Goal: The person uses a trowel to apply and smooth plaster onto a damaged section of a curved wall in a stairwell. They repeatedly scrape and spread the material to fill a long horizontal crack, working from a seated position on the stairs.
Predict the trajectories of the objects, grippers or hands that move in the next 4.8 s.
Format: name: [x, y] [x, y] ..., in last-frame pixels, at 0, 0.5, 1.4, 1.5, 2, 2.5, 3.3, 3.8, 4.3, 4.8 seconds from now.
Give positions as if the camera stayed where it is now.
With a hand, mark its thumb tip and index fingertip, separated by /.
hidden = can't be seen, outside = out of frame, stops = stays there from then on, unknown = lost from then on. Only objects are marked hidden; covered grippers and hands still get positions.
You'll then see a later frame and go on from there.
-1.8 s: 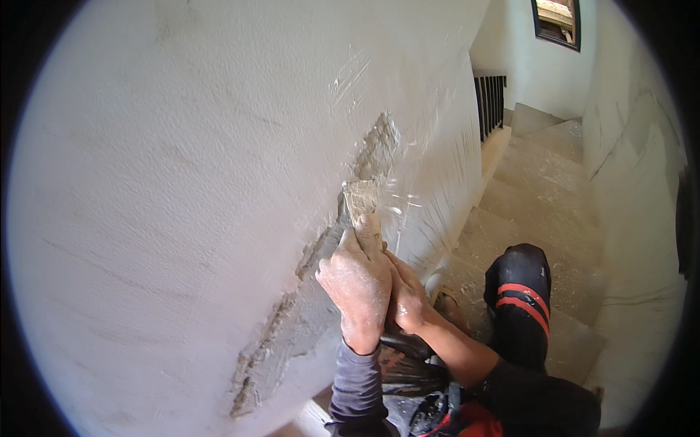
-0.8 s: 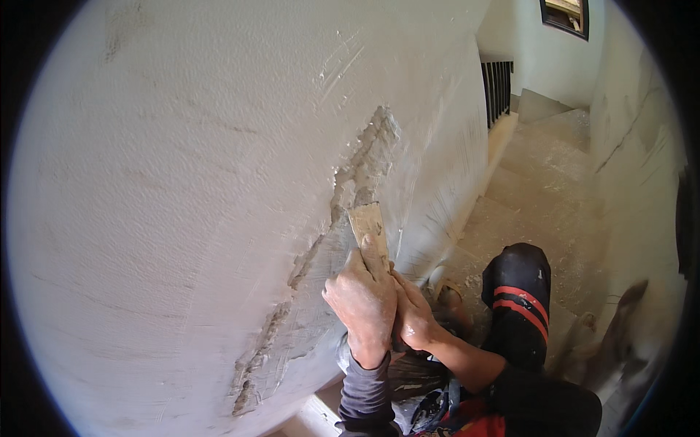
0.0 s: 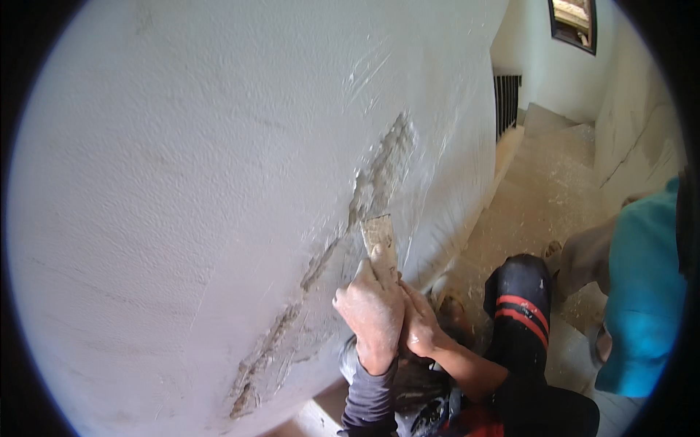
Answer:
plaster-coated putty knife: [384, 258] [382, 249] [388, 216] [392, 224] [383, 272] [375, 261] [380, 281] [366, 304] [364, 302] [388, 315]
left hand: [374, 243]/[373, 266] [376, 250]/[373, 272] [388, 228]/[381, 253] [394, 225]/[385, 252] [383, 287]/[390, 300] [368, 272]/[373, 294] [373, 288]/[378, 305] [362, 312]/[369, 318] [353, 313]/[362, 328] [378, 315]/[388, 328]
right hand: [396, 283]/[373, 270] [396, 286]/[374, 278] [399, 254]/[376, 253] [408, 253]/[384, 259] [395, 291]/[380, 290] [387, 280]/[371, 286] [394, 300]/[379, 303] [376, 320]/[367, 310] [379, 325]/[369, 314] [396, 325]/[397, 327]

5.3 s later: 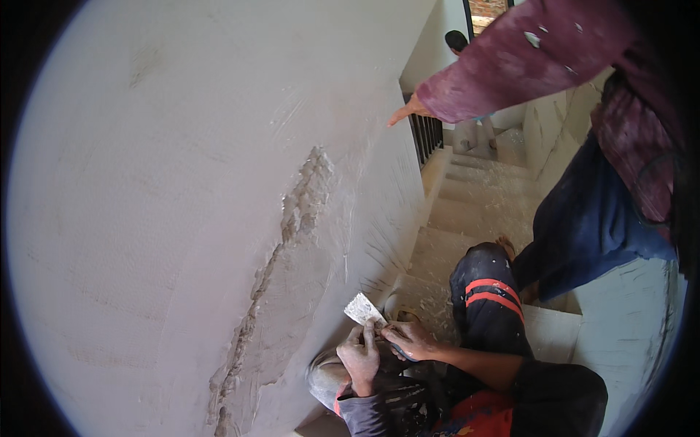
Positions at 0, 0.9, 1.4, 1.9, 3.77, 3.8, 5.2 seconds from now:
plaster-coated putty knife: [376, 322] [368, 296] [327, 300] [324, 282] [309, 245] [311, 240] [404, 251]
left hand: [370, 324]/[371, 324] [367, 304]/[364, 302] [329, 302]/[330, 311] [324, 281]/[321, 291] [314, 229]/[296, 243] [317, 224]/[298, 243] [301, 325]/[330, 326]
right hand: [383, 332]/[385, 342] [381, 320]/[379, 296] [346, 331]/[336, 314] [341, 315]/[330, 303] [325, 276]/[310, 280] [326, 274]/[311, 278] [402, 278]/[404, 271]

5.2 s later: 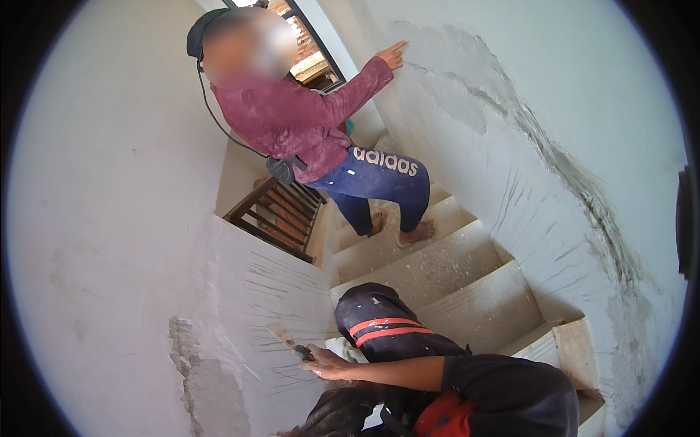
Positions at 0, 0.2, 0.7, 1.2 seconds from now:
plaster-coated putty knife: [293, 346] [298, 345] [307, 348] [320, 348]
left hand: [257, 421]/[278, 413] [294, 403]/[303, 399] [349, 388]/[342, 390] [359, 396]/[353, 396]
right hand: [299, 365]/[306, 356] [303, 364]/[308, 356] [313, 363]/[315, 358] [325, 364]/[332, 363]

